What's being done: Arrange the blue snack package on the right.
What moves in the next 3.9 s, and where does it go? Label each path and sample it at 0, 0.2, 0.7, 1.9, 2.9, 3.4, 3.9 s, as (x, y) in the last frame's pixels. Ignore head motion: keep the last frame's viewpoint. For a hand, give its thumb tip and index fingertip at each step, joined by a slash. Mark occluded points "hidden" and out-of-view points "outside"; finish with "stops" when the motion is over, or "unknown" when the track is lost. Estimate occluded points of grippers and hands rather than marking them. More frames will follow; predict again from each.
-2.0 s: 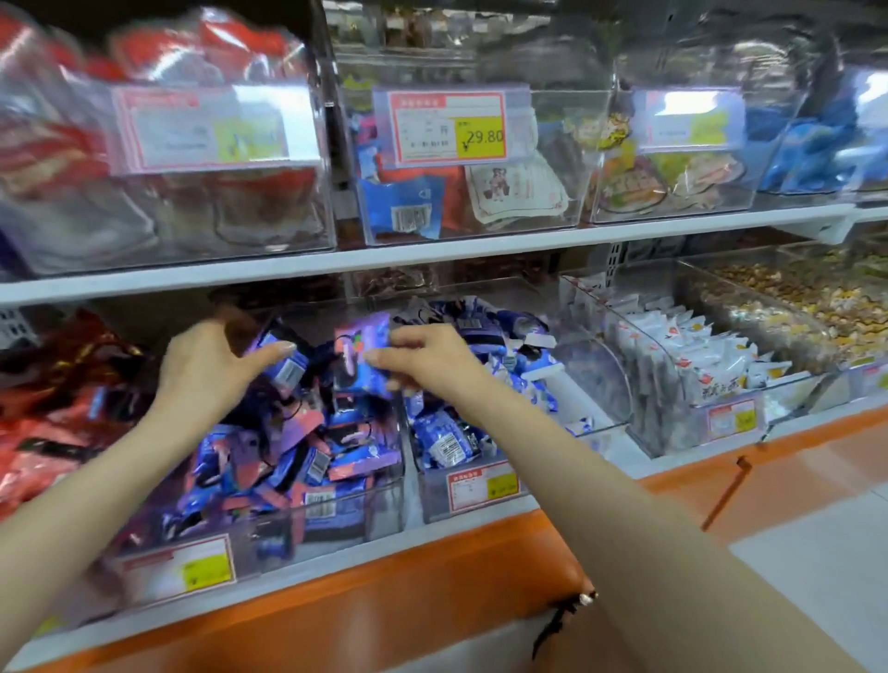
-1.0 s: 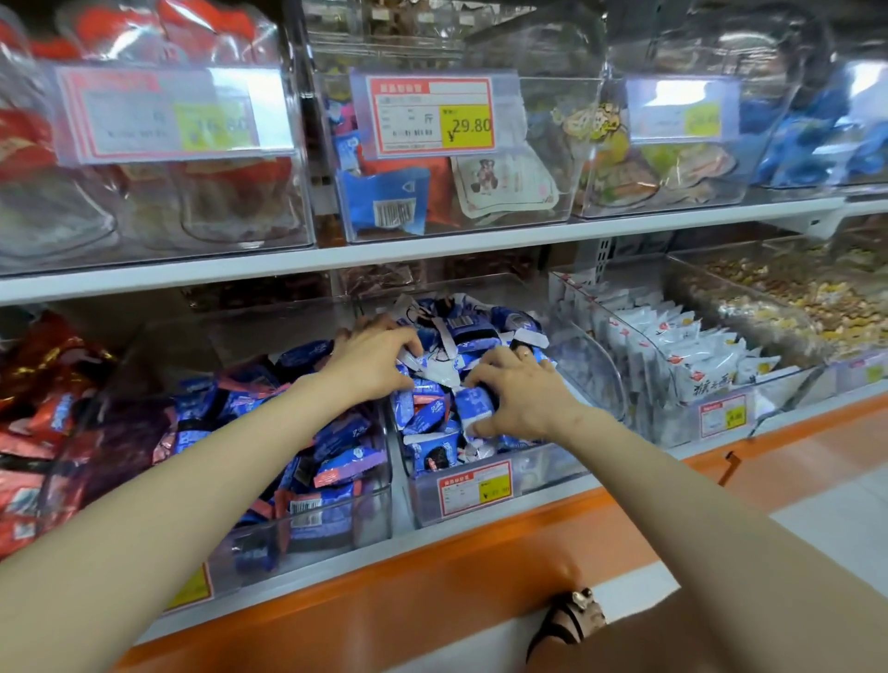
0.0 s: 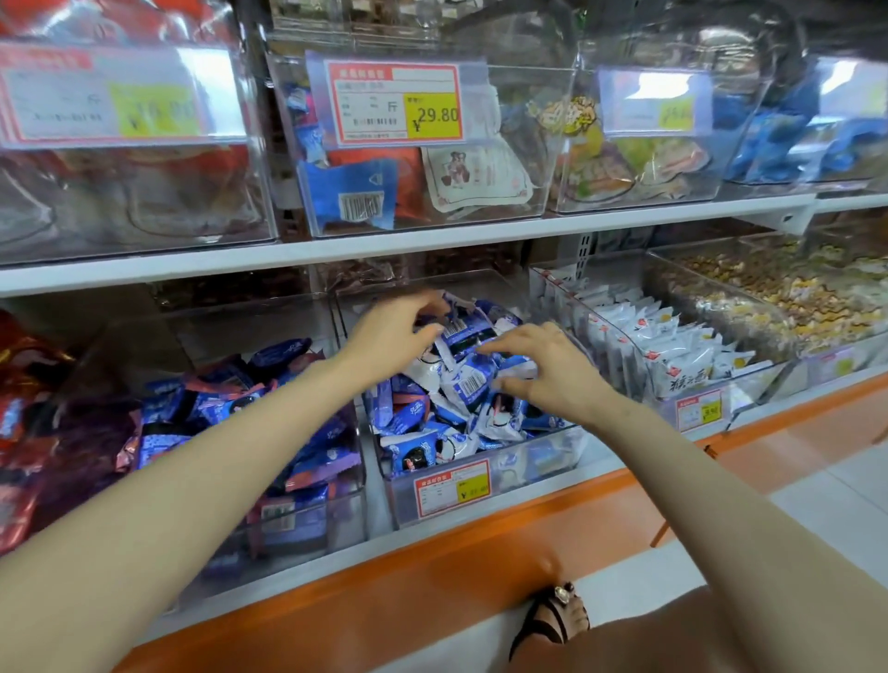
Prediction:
left hand: (441, 324)/(449, 307) (397, 335)/(395, 317) (391, 373)/(384, 368) (278, 343)/(282, 341) (379, 303)/(388, 299) (366, 356)/(361, 351) (362, 357)/(362, 336)
right hand: (489, 381)/(476, 345) (453, 401)/(438, 356) (510, 365)/(500, 346) (488, 340)/(482, 319) (469, 342)/(457, 327) (425, 373)/(449, 375) (423, 362)/(417, 352)

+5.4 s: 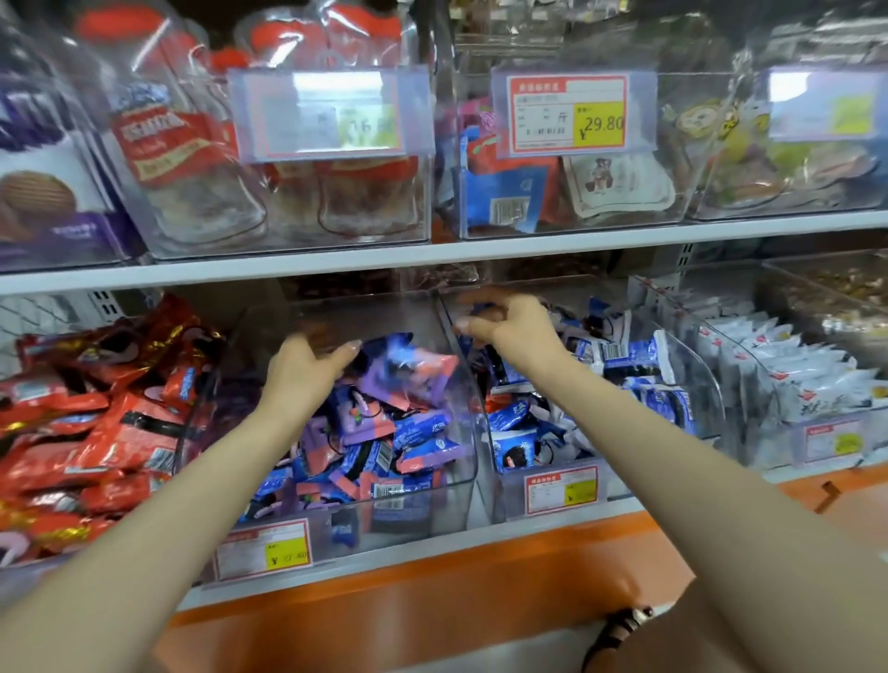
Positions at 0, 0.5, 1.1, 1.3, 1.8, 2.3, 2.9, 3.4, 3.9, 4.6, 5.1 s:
red snack packet: hidden hidden (521, 359) (521, 359) (518, 372) (508, 367) (476, 303) (474, 308) (388, 341) stops
red snack packet: (497, 402) (497, 402) (497, 402) (497, 402) (497, 402) (497, 402) (489, 385) (493, 376) (425, 359) (444, 372) (444, 372)
left hand: (368, 334)/(339, 338) (469, 382)/(462, 358) (487, 375)/(480, 353) (499, 359)/(492, 343) (503, 373)/(532, 372) (504, 368)/(507, 371) (474, 306)/(475, 300) (470, 312)/(471, 306) (393, 301)/(393, 285) (522, 337)/(523, 290) (506, 328)/(520, 301)
right hand: (456, 323)/(458, 310) (490, 388)/(483, 331) (530, 441)/(519, 406) (530, 423)/(523, 404) (583, 385)/(573, 376) (577, 385)/(571, 375) (497, 393)/(487, 371) (481, 391)/(483, 354) (446, 339)/(445, 324) (536, 404)/(539, 404) (580, 350)/(571, 352)

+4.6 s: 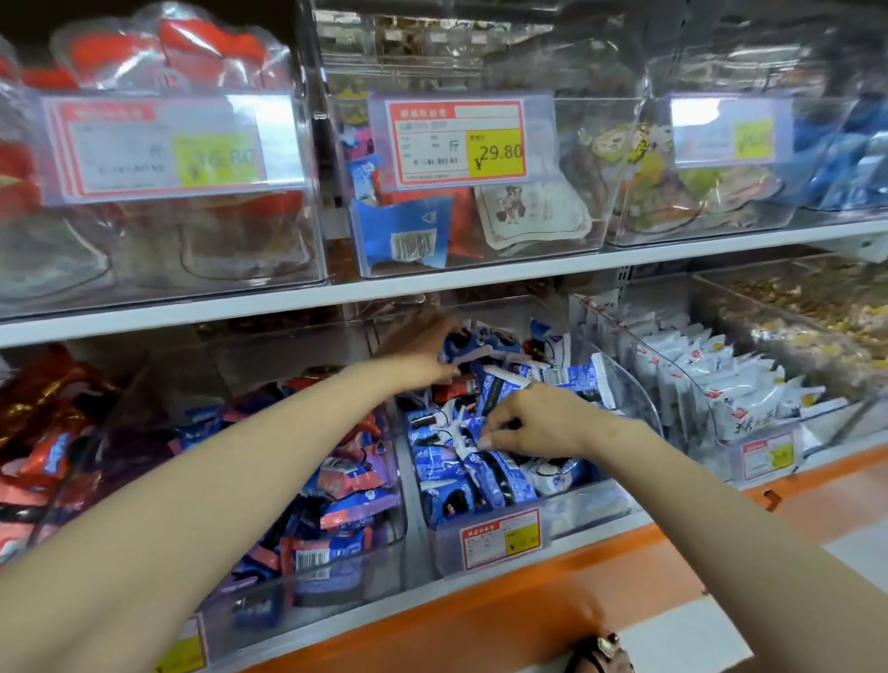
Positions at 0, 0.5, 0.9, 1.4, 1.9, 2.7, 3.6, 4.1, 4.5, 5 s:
red snack packet: hidden (458, 386) hidden hidden hidden (455, 388) (415, 351) (370, 400) (372, 397) (380, 395)
blue and white snack packet: hidden hidden (451, 403) (457, 478) stops
blue snack packet: hidden hidden hidden hidden hidden hidden hidden (546, 337) (493, 306) hidden
left hand: (461, 367)/(460, 316) (446, 356)/(459, 326) (480, 411)/(478, 376) (461, 415)/(464, 398) (463, 390)/(452, 335) (461, 387)/(456, 339) (414, 377)/(405, 339) (363, 418)/(351, 370) (368, 407)/(352, 355) (381, 402)/(366, 352)
right hand: (475, 441)/(480, 438) (518, 379)/(510, 381) (536, 367)/(529, 368) (537, 367)/(527, 372) (539, 370)/(531, 374) (570, 347)/(558, 350) (554, 356)/(544, 356) (533, 347)/(563, 339) (489, 315)/(503, 316) (527, 338)/(515, 337)

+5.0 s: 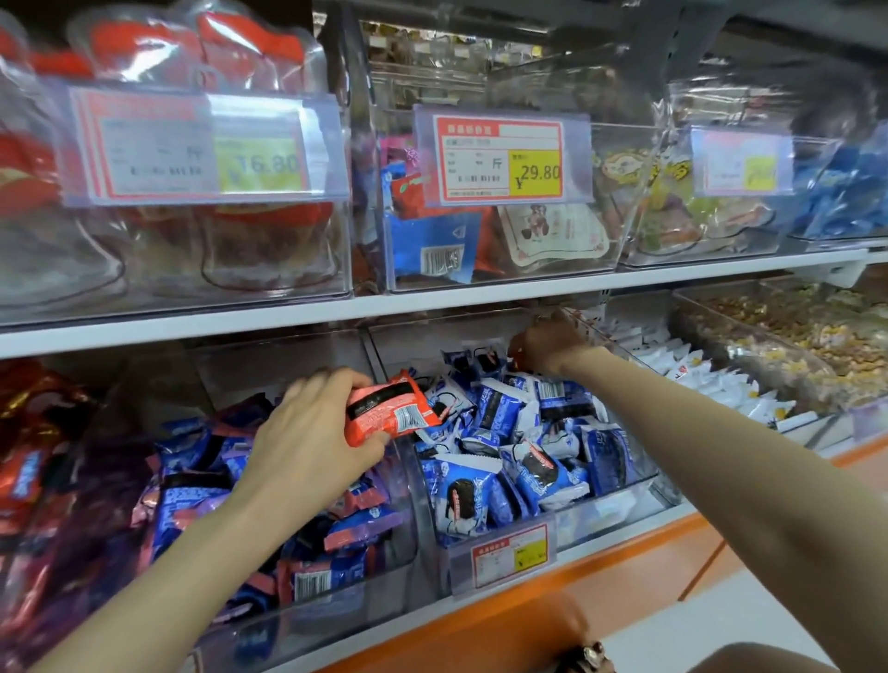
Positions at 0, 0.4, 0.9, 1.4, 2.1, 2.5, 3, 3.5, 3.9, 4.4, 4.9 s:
red snack packet: (312, 392) (312, 392) (312, 392) (312, 392) (312, 392) (312, 392) (312, 392) (312, 392) (319, 385) (274, 372) outside
red snack packet: (350, 431) (350, 431) (350, 431) (350, 431) (350, 431) (350, 431) (350, 431) (350, 431) (342, 431) (318, 414) outside
red snack packet: (388, 409) (387, 406) (283, 425) (266, 421) outside outside outside outside outside outside hidden
red snack packet: (519, 350) (521, 316) (350, 398) (334, 420) (24, 467) outside outside outside stops
left hand: (391, 416)/(375, 365) (388, 420)/(369, 373) (287, 397)/(250, 383) (278, 439)/(233, 412) outside outside outside (168, 473)/(170, 432) (339, 395)/(298, 383) (277, 397)/(256, 360) outside
right hand: (523, 351)/(510, 349) (539, 310)/(543, 317) (388, 365)/(388, 356) (377, 402)/(368, 367) (8, 499)/(21, 430) outside outside (321, 409)/(312, 386) (347, 454)/(334, 395) (327, 428)/(312, 385) outside

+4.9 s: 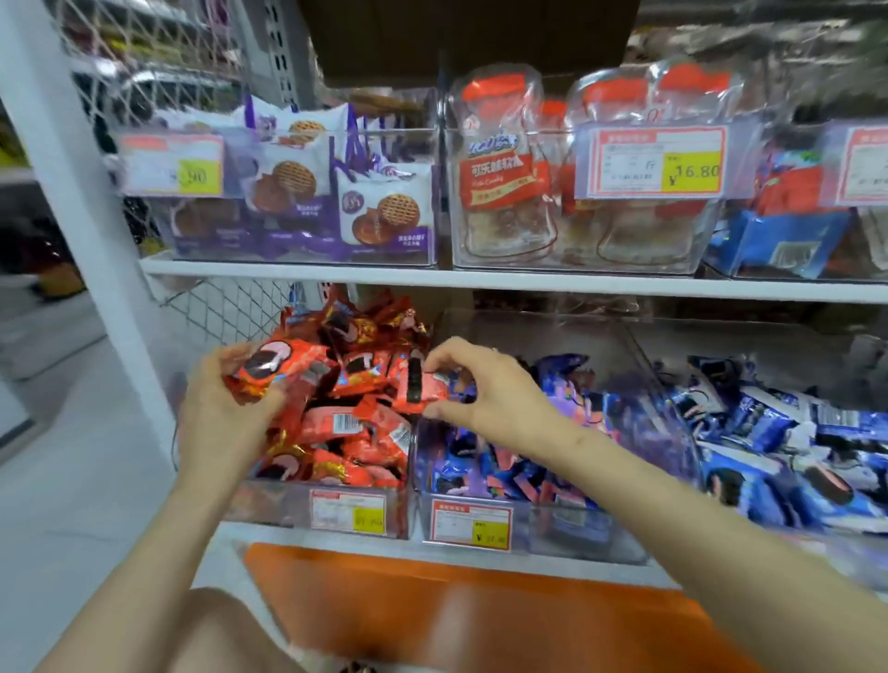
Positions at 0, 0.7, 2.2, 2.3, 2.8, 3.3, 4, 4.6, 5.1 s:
red snack packet: (277, 365) (236, 419) hidden hidden hidden hidden hidden hidden hidden
red snack packet: (416, 382) (320, 388) hidden hidden hidden hidden hidden hidden hidden
blue and pink snack packet: hidden hidden hidden hidden hidden hidden (704, 435) (691, 368) (696, 382)
left hand: (297, 380)/(258, 346) (242, 439)/(217, 419) (710, 438)/(685, 407) (707, 434)/(685, 409) (714, 432)/(701, 412) (732, 423)/(715, 396) (694, 424)/(694, 409) (682, 367)/(664, 347) (690, 376)/(675, 355)
right hand: (420, 411)/(423, 370) (321, 418)/(335, 395) (714, 493)/(701, 432) (726, 475)/(718, 426) (757, 401)/(795, 369) (771, 412)/(754, 403) (784, 512)/(741, 445) (754, 491)/(735, 412) (746, 426)/(773, 360)

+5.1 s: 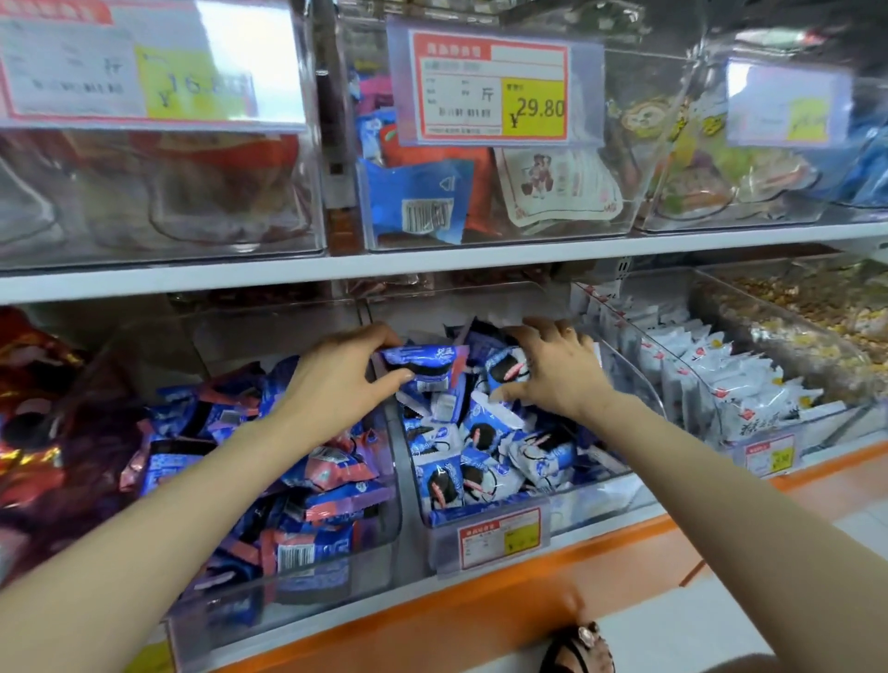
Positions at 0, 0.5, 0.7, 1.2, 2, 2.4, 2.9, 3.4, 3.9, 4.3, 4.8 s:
blue and pink snack packet: (423, 366) (556, 385) (566, 389) (580, 384) (403, 387) (272, 432) (272, 432) hidden hidden hidden hidden
blue and pink snack packet: hidden hidden hidden (451, 454) (240, 423) (197, 468) hidden hidden hidden hidden hidden
left hand: (414, 362)/(400, 340) (483, 489)/(455, 458) (488, 510)/(455, 489) (463, 427)/(451, 414) (203, 398)/(202, 421) (180, 436)/(142, 400) (512, 453)/(512, 439) (465, 424)/(457, 431) (529, 409)/(550, 340) (498, 404)/(498, 408) (469, 416)/(436, 413)
right hand: (486, 396)/(505, 323) (551, 408)/(551, 383) (560, 409)/(561, 374) (573, 404)/(574, 367) (405, 387)/(432, 363) (322, 388)/(334, 363) (560, 385)/(568, 365) (596, 397)/(597, 381) (582, 381)/(582, 368) (545, 446)/(534, 390) (536, 419)/(526, 402)

